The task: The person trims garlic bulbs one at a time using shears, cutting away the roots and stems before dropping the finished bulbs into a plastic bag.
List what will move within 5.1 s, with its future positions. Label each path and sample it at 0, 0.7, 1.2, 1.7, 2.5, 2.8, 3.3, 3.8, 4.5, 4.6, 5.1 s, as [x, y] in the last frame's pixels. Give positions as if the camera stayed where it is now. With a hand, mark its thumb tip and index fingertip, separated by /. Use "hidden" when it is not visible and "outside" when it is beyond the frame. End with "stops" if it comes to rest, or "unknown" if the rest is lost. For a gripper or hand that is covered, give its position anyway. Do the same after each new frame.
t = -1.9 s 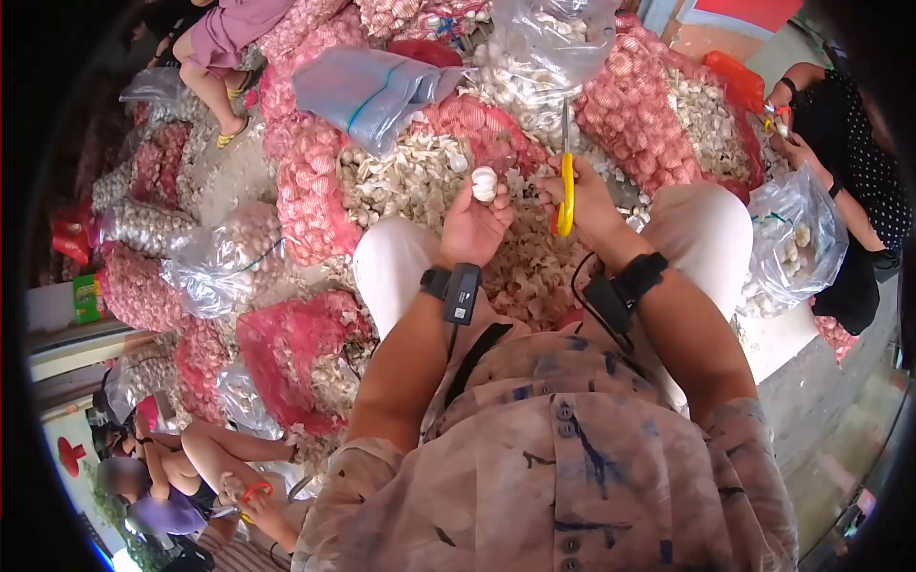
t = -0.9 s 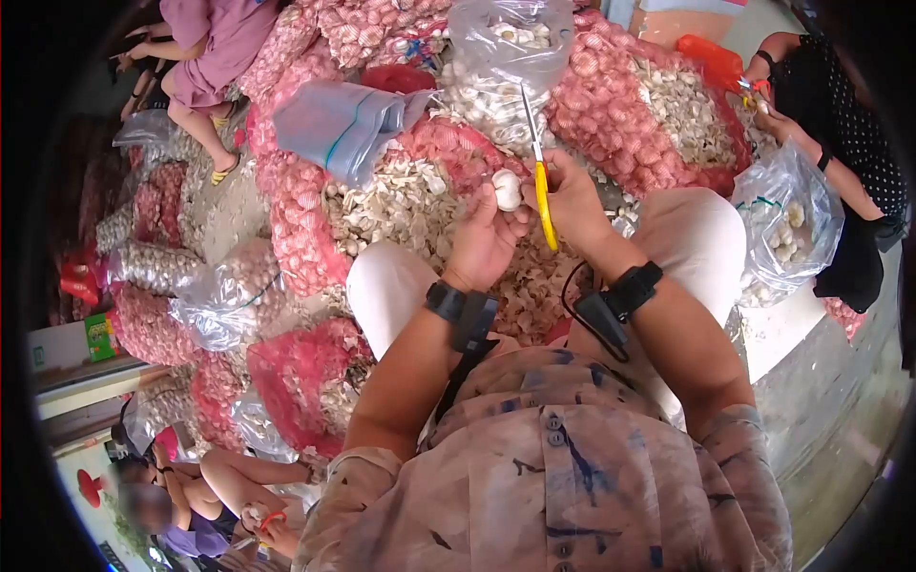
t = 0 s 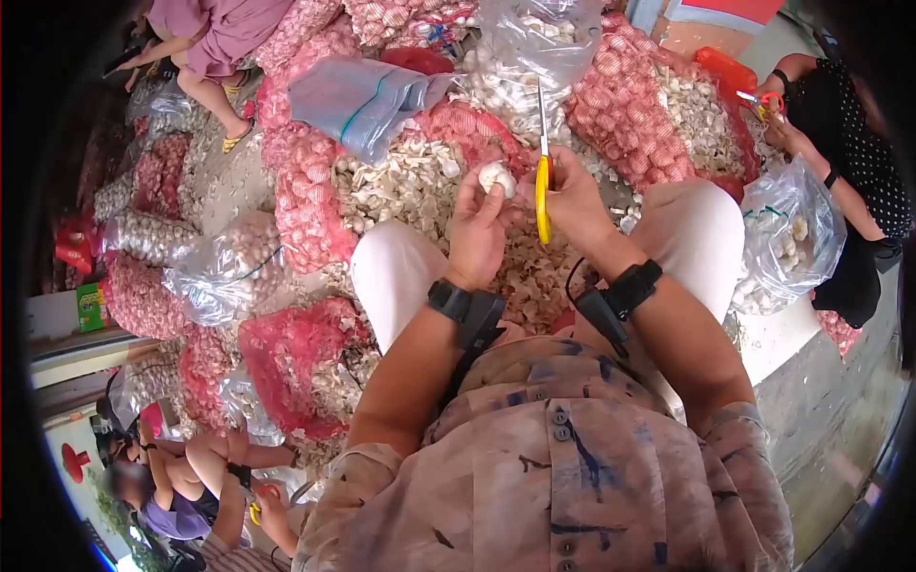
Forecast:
yellow and red handled shears: [544, 162] [529, 175] [533, 172] [527, 178] [553, 164] [522, 180] [526, 177] [534, 174] [533, 184] [532, 185] [506, 203]
white garlic bulb: [497, 180] [494, 183] [507, 187] [504, 191] [499, 196] [499, 198] [504, 203] [505, 207] [485, 215] [481, 223] [492, 223]
left hand: [497, 187]/[495, 168] [498, 190]/[489, 173] [513, 197]/[499, 179] [512, 201]/[499, 181] [478, 194]/[499, 177] [491, 201]/[498, 177] [496, 203]/[503, 180] [491, 204]/[506, 181] [489, 213]/[486, 200] [485, 212]/[485, 206] [462, 196]/[494, 207]
right hand: [520, 189]/[529, 158] [516, 194]/[522, 164] [520, 185]/[528, 162] [517, 192]/[523, 167] [536, 185]/[540, 161] [511, 201]/[519, 171] [510, 199]/[521, 171] [523, 199]/[525, 175] [512, 200]/[515, 178] [513, 204]/[514, 176] [490, 224]/[500, 196]

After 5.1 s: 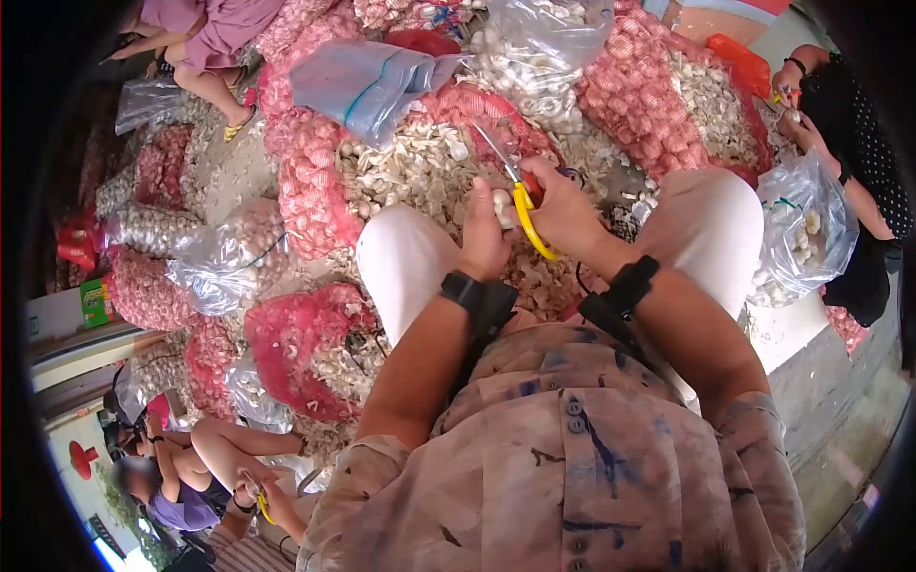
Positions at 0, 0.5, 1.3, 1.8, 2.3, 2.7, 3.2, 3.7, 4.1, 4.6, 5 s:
yellow and red handled shears: [520, 187] [518, 188] [528, 181] [528, 182] [527, 182] [536, 176] [518, 192] [524, 187] [548, 166] [532, 181] [622, 119]
white garlic bulb: [504, 207] [504, 208] [506, 205] [507, 206] [505, 207] [498, 203] [504, 203] [508, 204] [494, 207] [508, 208] [511, 162]
left hand: [472, 180]/[506, 191] [474, 181]/[510, 190] [483, 183]/[504, 191] [481, 184]/[504, 190] [476, 181]/[506, 190] [461, 181]/[500, 184] [479, 179]/[517, 188] [490, 183]/[510, 193] [480, 183]/[501, 193] [494, 186]/[521, 192] [517, 152]/[519, 152]
right hand: [502, 209]/[513, 179] [506, 206]/[520, 182] [511, 203]/[519, 181] [510, 205]/[518, 184] [509, 208]/[517, 184] [518, 199]/[524, 177] [507, 209]/[516, 184] [513, 204]/[522, 179] [532, 181]/[542, 158] [521, 198]/[527, 179] [602, 136]/[607, 113]

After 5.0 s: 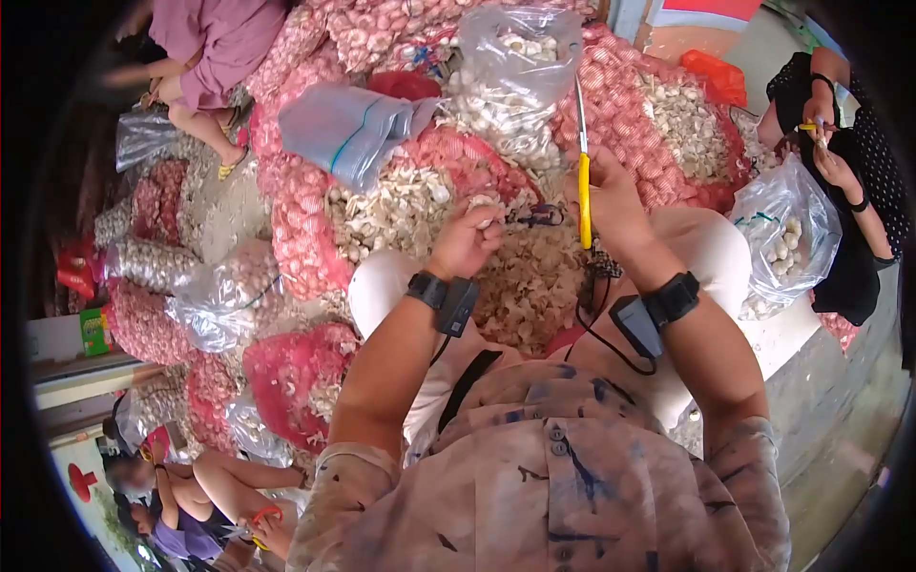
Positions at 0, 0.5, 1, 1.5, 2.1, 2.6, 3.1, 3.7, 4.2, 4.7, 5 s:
yellow and red handled shears: [584, 162] [593, 154] [568, 173] [529, 188] [509, 180] [482, 168] [480, 217] [512, 195] [497, 213] [516, 195] [497, 214]
white garlic bulb: [484, 210] [546, 168] [542, 195] [503, 214] [475, 205] [443, 192] [432, 180] [451, 167] [437, 173] [429, 175] [442, 180]
left hand: [488, 200]/[491, 200] [547, 167]/[552, 152] [548, 215]/[548, 165] [511, 236]/[510, 187] [484, 232]/[482, 182] [454, 223]/[453, 171] [450, 202]/[431, 154] [452, 184]/[453, 152] [447, 188]/[438, 150] [446, 205]/[434, 158] [458, 204]/[442, 153]
right hand: [565, 181]/[570, 157] [572, 167]/[582, 160] [553, 199]/[552, 169] [511, 215]/[508, 194] [487, 209]/[486, 181] [459, 196]/[462, 169] [478, 245]/[487, 189] [512, 219]/[518, 178] [496, 237]/[502, 187] [518, 217]/[527, 174] [497, 240]/[501, 187]

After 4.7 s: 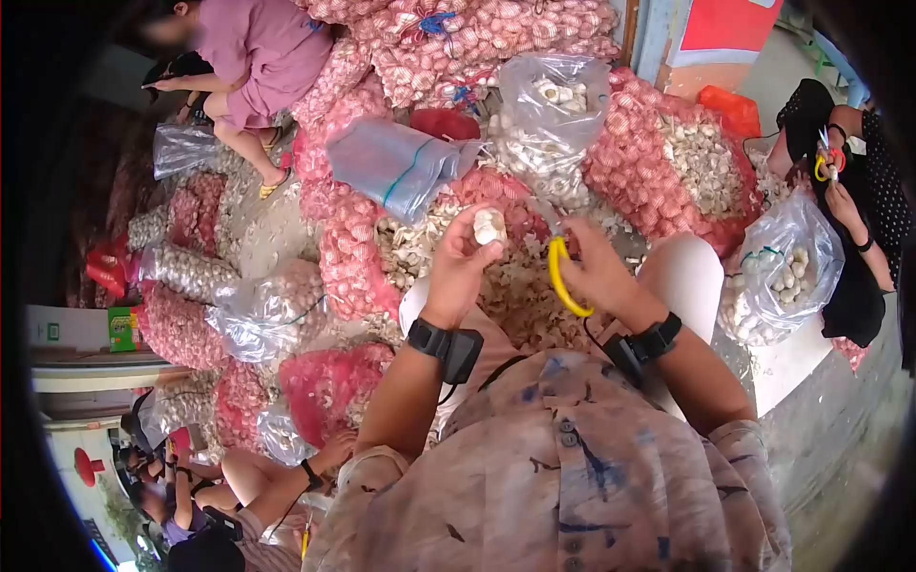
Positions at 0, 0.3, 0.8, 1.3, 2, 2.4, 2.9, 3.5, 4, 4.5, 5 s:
yellow and red handled shears: [557, 243] [542, 260] [576, 221] [576, 219] [582, 219] [589, 221] [576, 236] [596, 222] [627, 211] [636, 201] [566, 230]
white garlic bulb: [490, 226] [500, 231] [504, 234] [535, 253] [541, 247] [547, 252] [540, 247] [543, 246] [541, 183] hidden hidden
left hand: [503, 252]/[493, 212] [513, 251]/[500, 208] [521, 258]/[505, 213] [543, 273]/[542, 237] [548, 263]/[544, 226] [554, 268]/[551, 231] [550, 265]/[543, 229] [550, 256]/[550, 229] [531, 160]/[549, 172] [568, 128]/[572, 130] [549, 243]/[549, 242]
right hand: [558, 261]/[565, 225] [542, 281]/[546, 238] [562, 231]/[567, 215] [550, 247]/[556, 224] [555, 252]/[562, 216] [559, 249]/[566, 221] [555, 251]/[568, 219] [571, 243]/[579, 216] [599, 216]/[607, 204] [610, 205]/[617, 198] [555, 243]/[559, 229]

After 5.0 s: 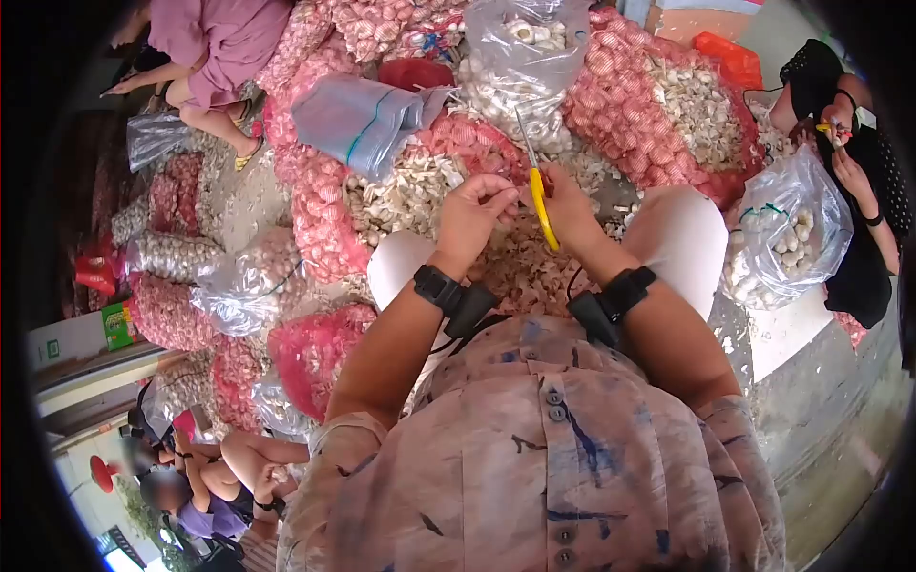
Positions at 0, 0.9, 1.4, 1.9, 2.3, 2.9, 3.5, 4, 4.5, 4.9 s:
yellow and red handled shears: [535, 177] [539, 171] [519, 172] [520, 168] [544, 182] [544, 198] [533, 268] [537, 267] [535, 244] [522, 249]
left hand: [513, 193]/[514, 191] [482, 274]/[476, 264] [493, 279]/[495, 270] [480, 271]/[474, 282] [492, 313]/[487, 295] [465, 256]/[470, 252] [496, 245]/[480, 220] [497, 242]/[482, 218] [480, 236]/[462, 210] [487, 248]/[469, 215]
right hand: [522, 192]/[527, 176] [513, 172]/[519, 169] [499, 186]/[510, 182] [499, 183]/[510, 177] [522, 200]/[532, 190] [529, 215]/[532, 192] [531, 278]/[533, 246] [539, 273]/[541, 261] [526, 258]/[530, 245] [522, 259]/[517, 231]

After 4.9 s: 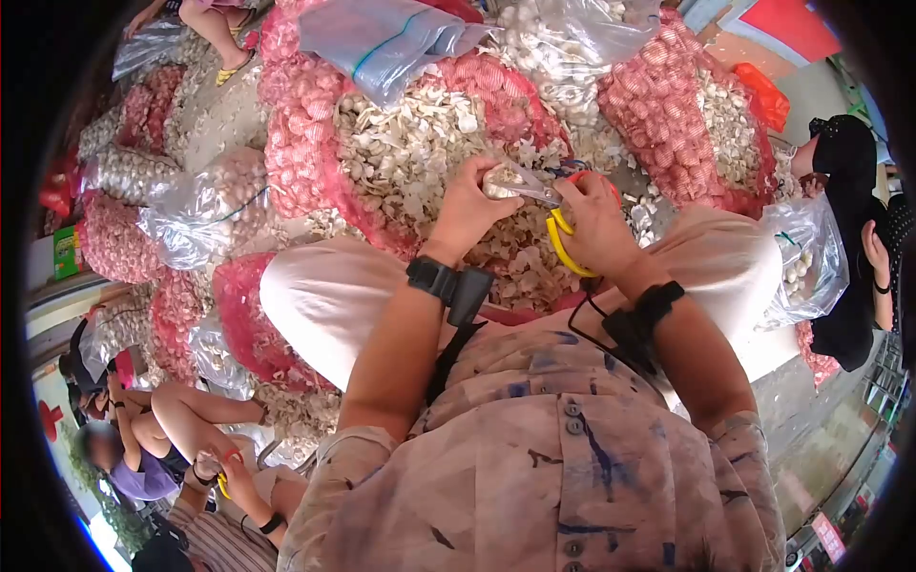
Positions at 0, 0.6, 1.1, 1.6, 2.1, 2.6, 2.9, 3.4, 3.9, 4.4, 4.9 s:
yellow and red handled shears: [558, 209] [561, 223] [559, 229] [566, 214] [554, 216] [548, 223] [556, 205] [566, 175] [559, 184] [586, 167] [547, 195]
garlic bulb with papery skin: [499, 182] [502, 196] [513, 207] [503, 195] [516, 178] [513, 184] [510, 183] [530, 190] [528, 191] [526, 186] [525, 197]
left hand: [517, 199]/[503, 155] [517, 217]/[520, 184] [524, 226]/[526, 201] [520, 213]/[510, 182] [522, 198]/[507, 167] [527, 204]/[508, 169] [526, 193]/[510, 169] [528, 188]/[539, 176] [540, 206]/[533, 177] [529, 197]/[527, 169] [535, 209]/[536, 192]
right hand: [556, 221]/[558, 187] [562, 233]/[561, 204] [556, 235]/[558, 208] [564, 220]/[564, 193] [555, 230]/[558, 192] [550, 231]/[557, 206] [548, 218]/[553, 200] [546, 191]/[555, 174] [547, 196]/[558, 173] [570, 179]/[577, 164] [542, 202]/[550, 178]

